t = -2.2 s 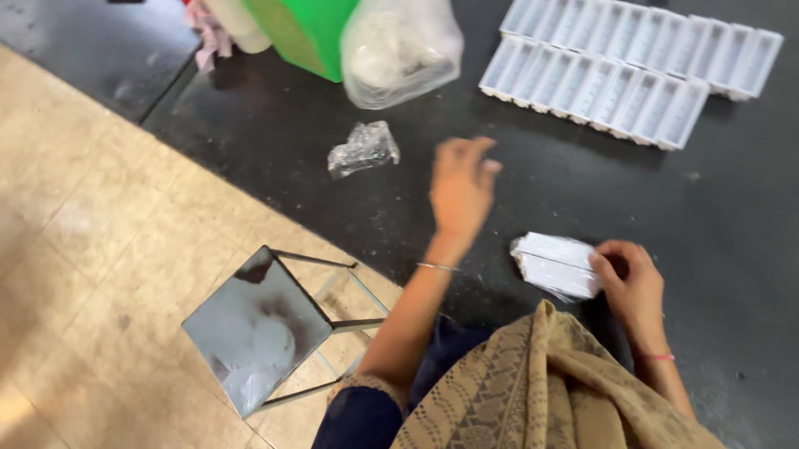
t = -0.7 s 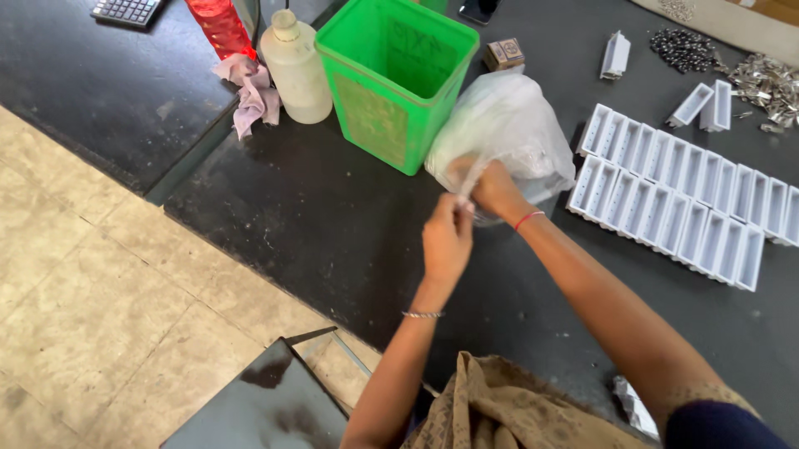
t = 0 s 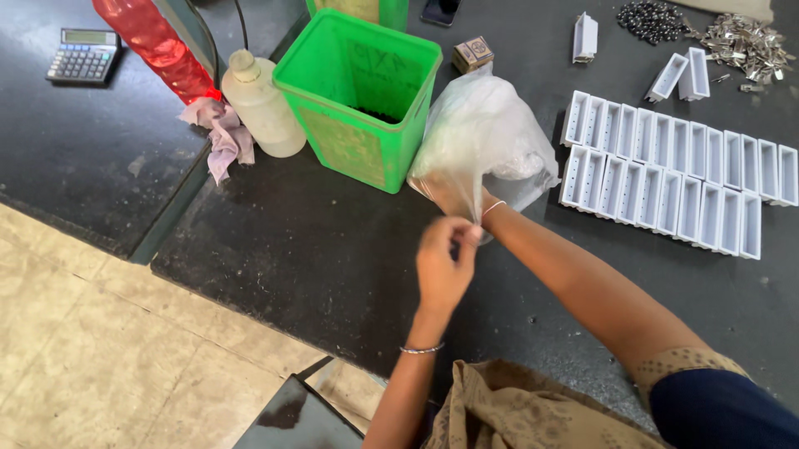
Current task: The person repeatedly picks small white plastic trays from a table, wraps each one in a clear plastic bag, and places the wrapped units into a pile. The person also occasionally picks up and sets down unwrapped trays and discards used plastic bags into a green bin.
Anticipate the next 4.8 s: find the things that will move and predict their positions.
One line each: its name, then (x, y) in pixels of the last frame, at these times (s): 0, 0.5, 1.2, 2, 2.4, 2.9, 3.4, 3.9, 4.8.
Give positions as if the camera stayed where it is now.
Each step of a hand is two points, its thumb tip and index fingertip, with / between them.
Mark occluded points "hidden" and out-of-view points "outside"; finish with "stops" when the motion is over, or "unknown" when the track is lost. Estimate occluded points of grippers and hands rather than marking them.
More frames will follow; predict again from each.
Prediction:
large translucent bag of wrappers: (484, 143) (484, 156) (477, 153) stops
green plastic bin: (358, 100) (340, 82) (363, 84) (360, 71) (431, 117) stops
plastic-wrapped pack of white trays: (692, 395) (692, 395) (692, 395) (692, 395) (692, 395) (656, 385) (692, 406) (722, 408) (715, 409)
left hand: (471, 222)/(461, 217) (384, 106)/(365, 96) (413, 137)/(397, 116) (384, 135)/(360, 82) (570, 304)/(572, 278) (633, 347)/(628, 325) (649, 389)/(643, 353) (662, 394)/(669, 368) (684, 391)/(675, 374)
right hand: (422, 192)/(414, 182) (426, 196)/(421, 178) (423, 210)/(414, 183) (535, 391)/(526, 378) (630, 420)/(624, 405) (655, 359)/(654, 346) (673, 373)/(670, 364) (687, 378)/(685, 372) (683, 374)/(672, 367)

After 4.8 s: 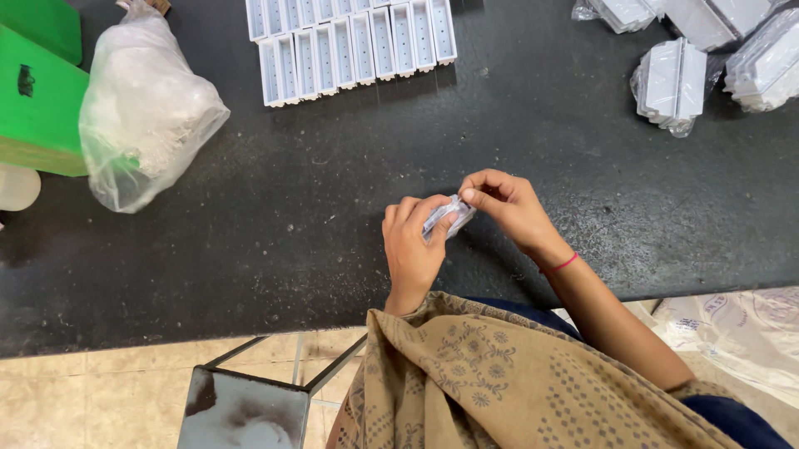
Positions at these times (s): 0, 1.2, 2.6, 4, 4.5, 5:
right hand: (469, 195)/(463, 193) (469, 211)/(464, 197) (461, 209)/(462, 198) (455, 207)/(455, 195) stops

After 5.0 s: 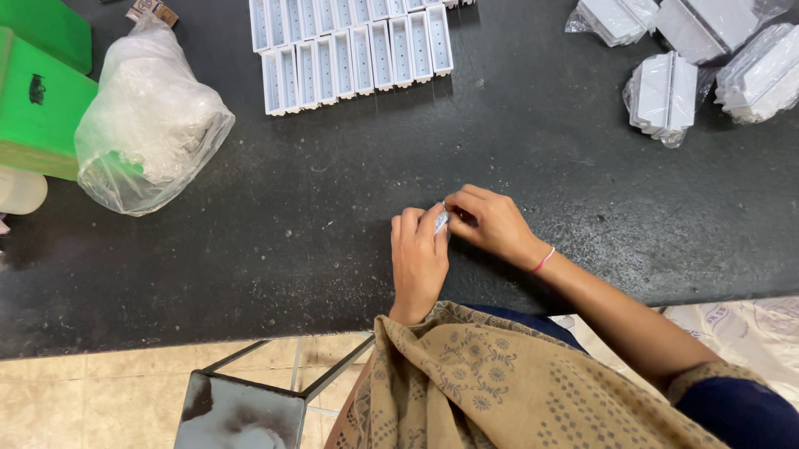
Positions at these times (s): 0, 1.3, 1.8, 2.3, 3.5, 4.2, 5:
plastic-wrapped pack of white trays: (441, 221) (403, 233) (404, 234) (440, 231) (480, 251) (476, 261) (455, 266)
left hand: (444, 225)/(441, 204) (402, 208)/(391, 197) (403, 201)/(400, 200) (422, 190)/(422, 190) (457, 213)/(464, 222) (444, 218)/(444, 241) (438, 221)/(444, 232)
right hand: (450, 218)/(449, 204) (407, 207)/(412, 203) (408, 201)/(413, 200) (442, 189)/(437, 195) (475, 200)/(465, 227) (471, 226)/(455, 243) (448, 237)/(448, 229)

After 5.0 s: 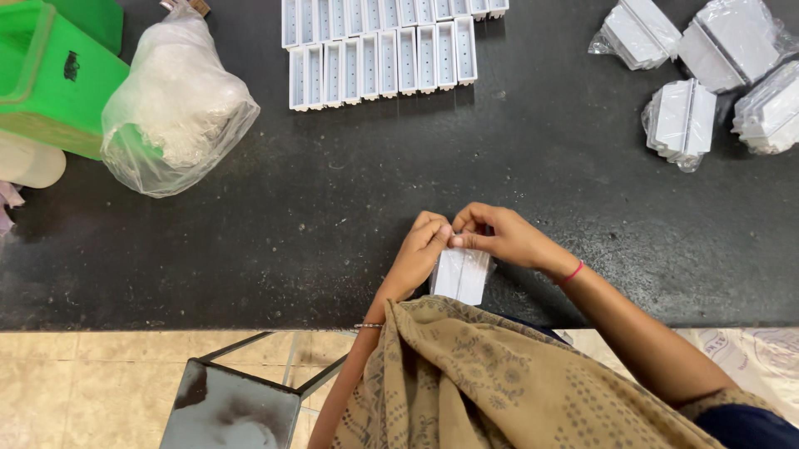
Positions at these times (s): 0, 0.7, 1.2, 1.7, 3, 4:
plastic-wrapped pack of white trays: (461, 273) (462, 269) (440, 251) (447, 243) (456, 250) (467, 272)
left hand: (447, 228)/(452, 239) (435, 220)/(442, 241) (388, 227)/(400, 233) (439, 234)/(412, 203) (458, 239)/(446, 210) (443, 227)/(443, 227)
right hand: (457, 244)/(457, 237) (464, 211)/(473, 237) (507, 204)/(512, 228) (463, 220)/(455, 212) (473, 218)/(472, 202) (474, 225)/(473, 233)

